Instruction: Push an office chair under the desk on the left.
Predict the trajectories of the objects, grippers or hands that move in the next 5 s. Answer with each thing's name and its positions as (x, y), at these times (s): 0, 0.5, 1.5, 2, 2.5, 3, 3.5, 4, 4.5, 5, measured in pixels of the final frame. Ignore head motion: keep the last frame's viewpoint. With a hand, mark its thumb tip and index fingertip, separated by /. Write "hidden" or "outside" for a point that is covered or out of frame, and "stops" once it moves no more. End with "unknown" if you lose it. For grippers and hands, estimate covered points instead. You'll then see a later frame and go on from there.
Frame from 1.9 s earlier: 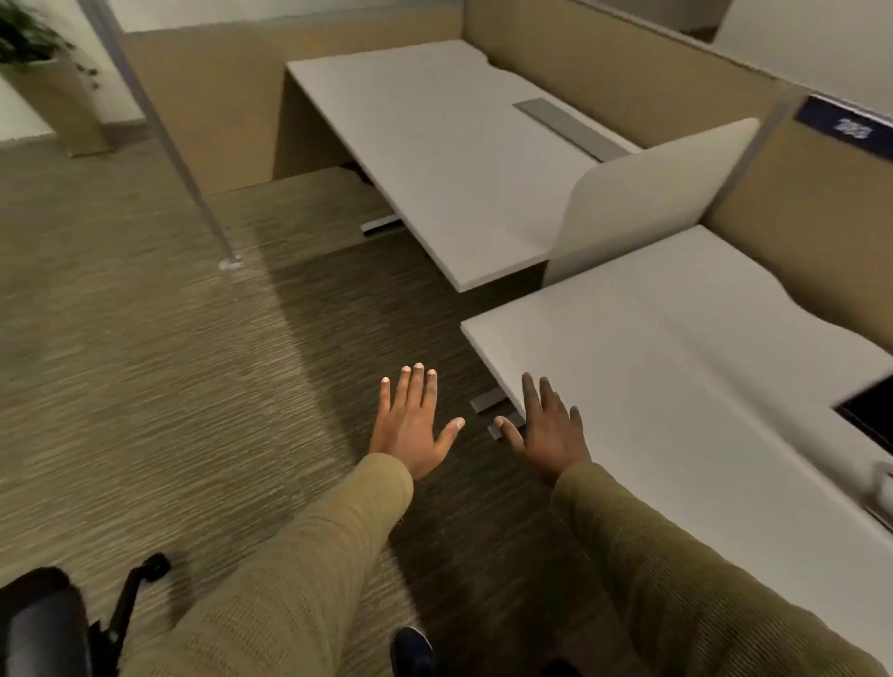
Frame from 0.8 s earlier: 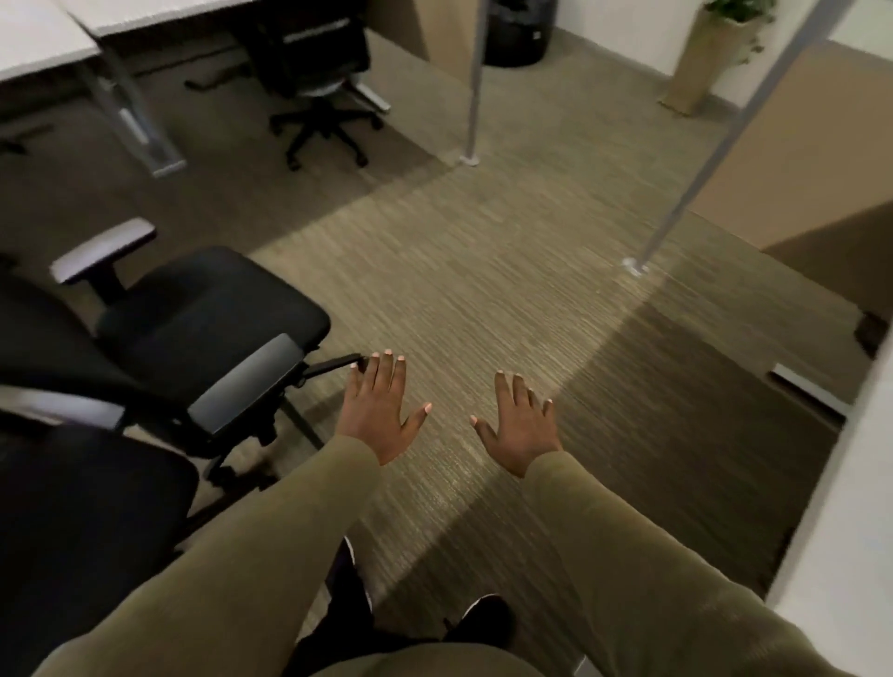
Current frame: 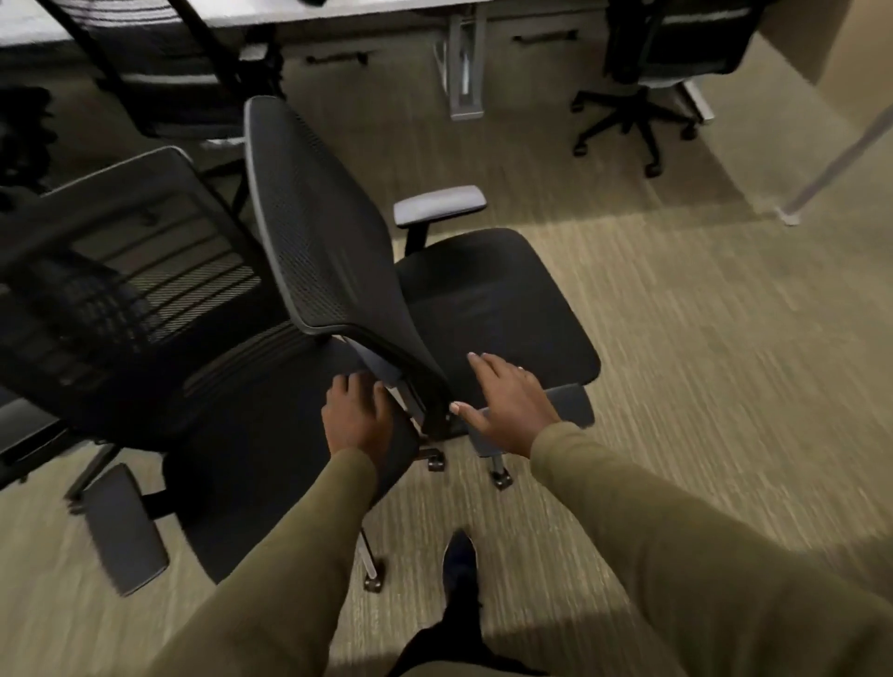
black mesh-back office chair: (426, 307) (427, 301) (596, 288) (764, 289) outside outside outside outside outside outside
left hand: (373, 381)/(367, 380) (314, 185)/(292, 187) (584, 181)/(540, 169) (818, 173)/(754, 154) outside outside outside outside outside outside
right hand: (448, 399)/(469, 346) (352, 333)/(367, 290) (629, 306)/(641, 273) (837, 309)/(862, 286) outside outside outside outside outside outside

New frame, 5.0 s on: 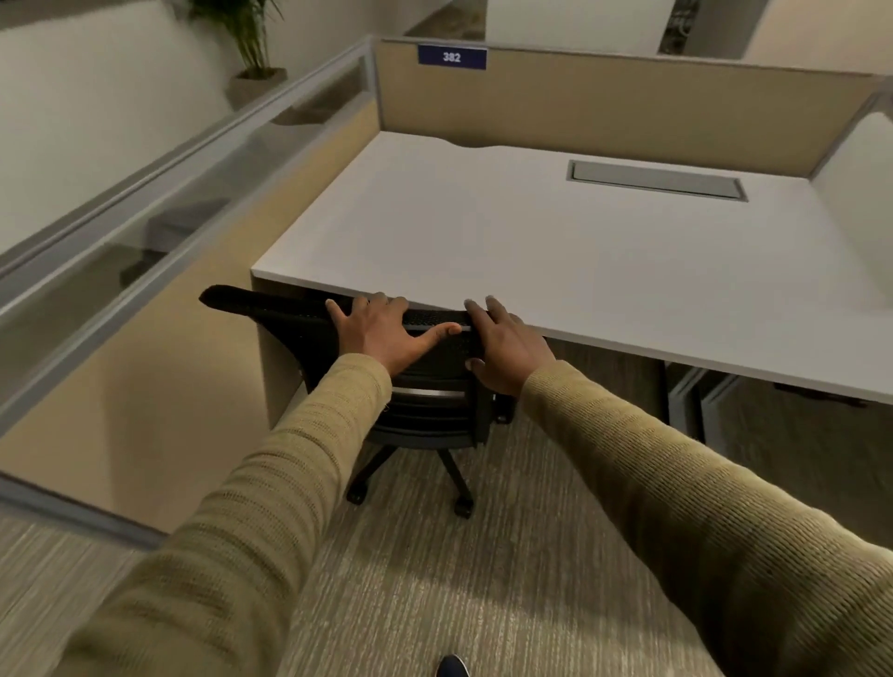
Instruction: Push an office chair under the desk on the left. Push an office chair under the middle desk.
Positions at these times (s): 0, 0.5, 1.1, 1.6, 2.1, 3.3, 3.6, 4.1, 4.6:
black mesh-back office chair: (402, 391) (398, 381) (510, 406) stops
left hand: (455, 325)/(402, 320) (502, 349)/(447, 310) outside/(851, 555) outside outside unknown
right hand: (469, 364)/(471, 301) (535, 423)/(544, 340) outside outside outside unknown

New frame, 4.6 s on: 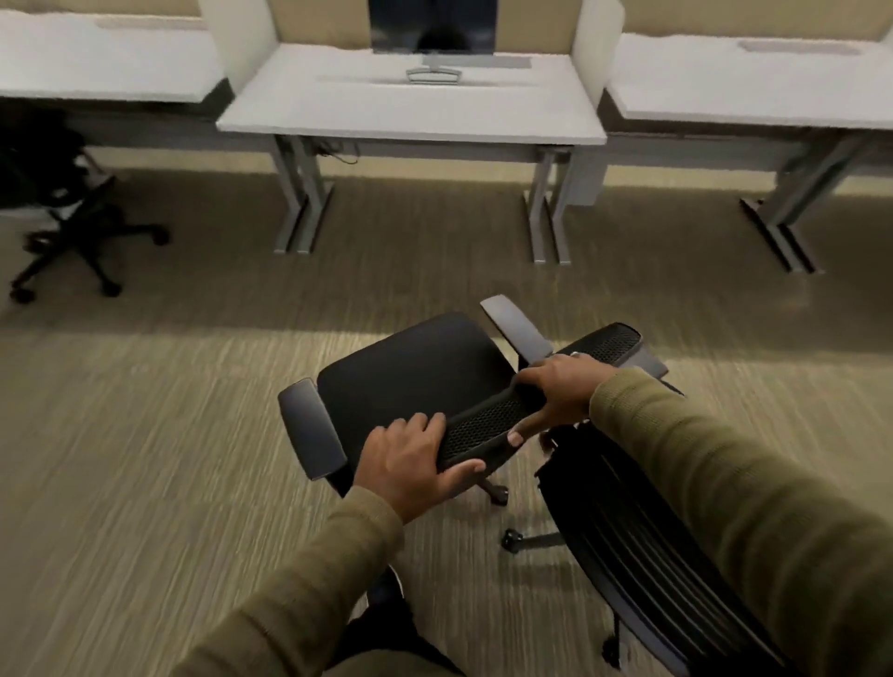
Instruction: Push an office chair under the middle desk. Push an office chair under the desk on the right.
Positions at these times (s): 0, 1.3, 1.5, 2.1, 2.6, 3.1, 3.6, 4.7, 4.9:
black mesh-back office chair: (446, 405) (405, 281) (398, 258) (369, 220) (346, 204) (337, 199) (336, 189) stops
left hand: (480, 458)/(438, 416) (380, 217)/(357, 217) (377, 187)/(354, 190) (335, 122)/(317, 131) (290, 85)/(278, 100) (273, 79)/(263, 94) (299, 84)/(297, 80) (496, 208)/(509, 191) (545, 228)/(553, 211)
right hand: (506, 435)/(514, 385) (401, 197)/(441, 186) (395, 171)/(432, 161) (353, 113)/(387, 110) (324, 96)/(346, 85) (313, 105)/(329, 76) (328, 97)/(341, 70) (466, 194)/(506, 161) (513, 215)/(553, 179)

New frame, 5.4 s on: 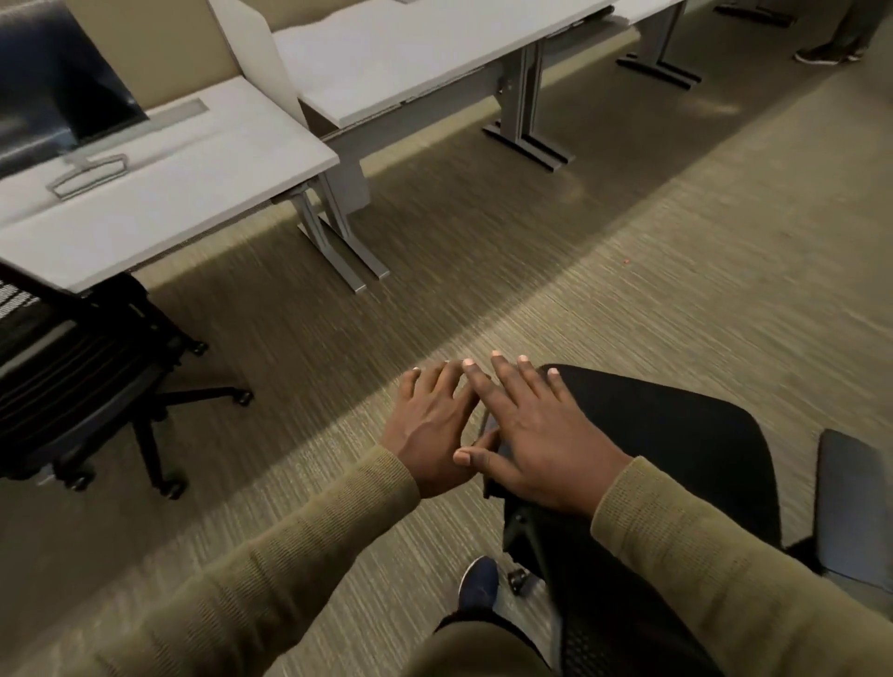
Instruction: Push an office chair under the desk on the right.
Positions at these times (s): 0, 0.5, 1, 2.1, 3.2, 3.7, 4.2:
black mesh-back office chair: (663, 516) (704, 539) (715, 529) (662, 262) (534, 113) (494, 84) (481, 66)
left hand: (503, 431)/(485, 375) outside/(656, 605) (840, 664)/(757, 668) (684, 192)/(646, 224) (559, 50)/(524, 73) (498, 24)/(467, 48) (467, 15)/(437, 36)
right hand: (465, 455)/(475, 362) outside/(755, 578) outside (726, 234)/(710, 213) (568, 62)/(573, 46) (506, 49)/(505, 4) (481, 41)/(475, 1)

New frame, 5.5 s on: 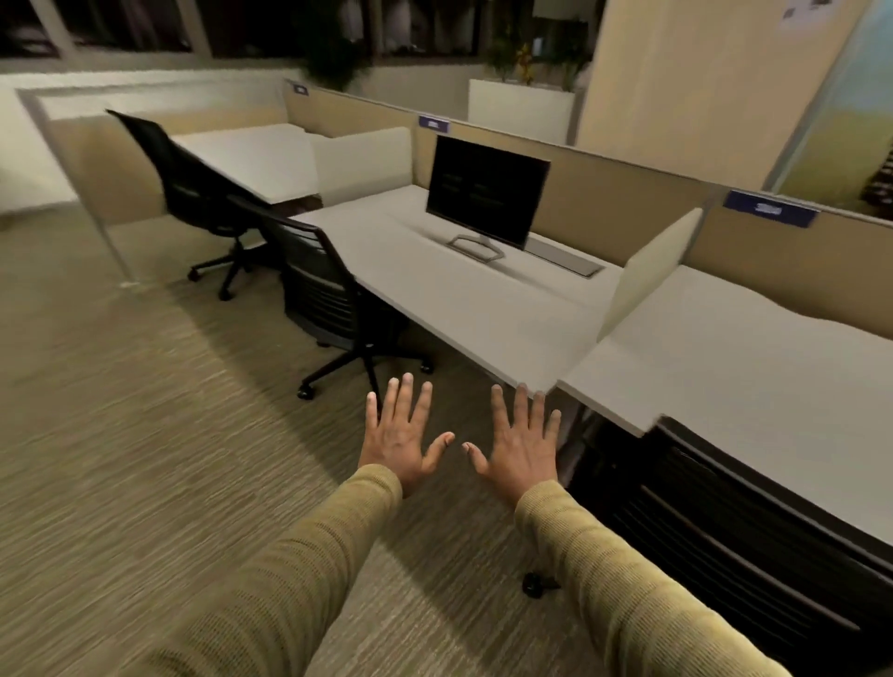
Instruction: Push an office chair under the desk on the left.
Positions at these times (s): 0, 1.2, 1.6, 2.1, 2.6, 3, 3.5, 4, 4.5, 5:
left hand: (447, 431)/(423, 384) (119, 313)/(92, 294) (108, 260)/(85, 251) (77, 218)/(60, 209) (74, 190)/(57, 180) (88, 168)/(73, 162) (75, 153)/(62, 146) (66, 131)/(58, 125) (99, 111)/(96, 105) (124, 109)/(130, 123)
right hand: (464, 439)/(502, 383) (129, 303)/(149, 266) (116, 258)/(133, 229) (85, 213)/(99, 189) (81, 184)/(95, 166) (93, 161)/(103, 145) (79, 147)/(88, 131) (71, 118)/(80, 102) (103, 106)/(116, 95) (121, 105)/(141, 124)

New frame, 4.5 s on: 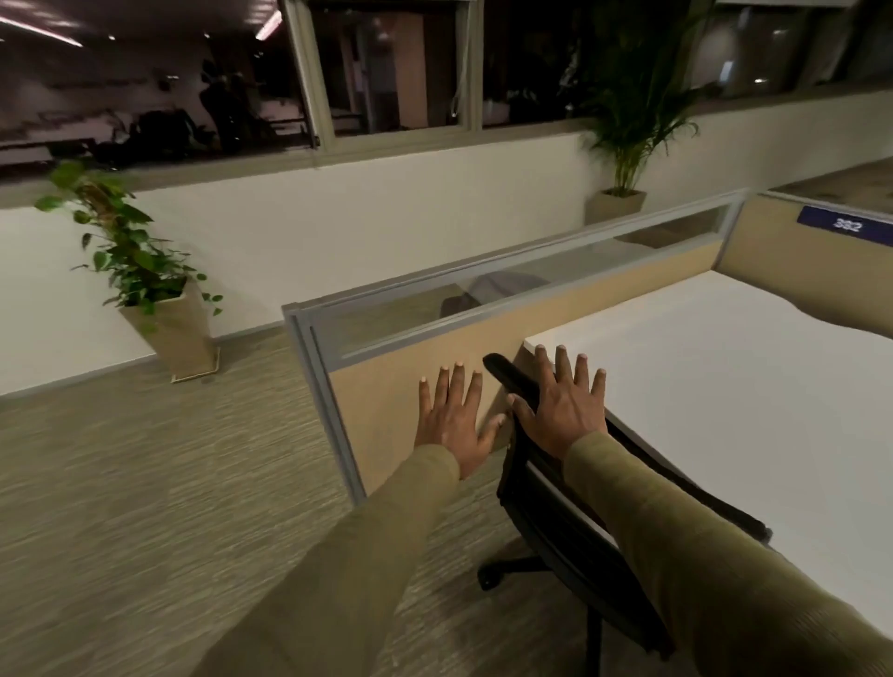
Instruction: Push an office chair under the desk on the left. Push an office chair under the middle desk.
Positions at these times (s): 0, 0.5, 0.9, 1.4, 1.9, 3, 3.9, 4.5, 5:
black mesh-back office chair: (600, 523) (597, 524) (593, 546) (586, 617) outside outside (792, 669) (713, 578) (713, 578)
left hand: (500, 410)/(477, 369) (558, 387)/(540, 402) (529, 427)/(513, 430) (500, 548)/(486, 525) outside/(495, 667) (785, 615)/(717, 539) (881, 607)/(791, 531) unknown
right hand: (515, 394)/(547, 347) (601, 420)/(636, 472) (576, 465)/(611, 517) (555, 616)/outside outside outside outside unknown

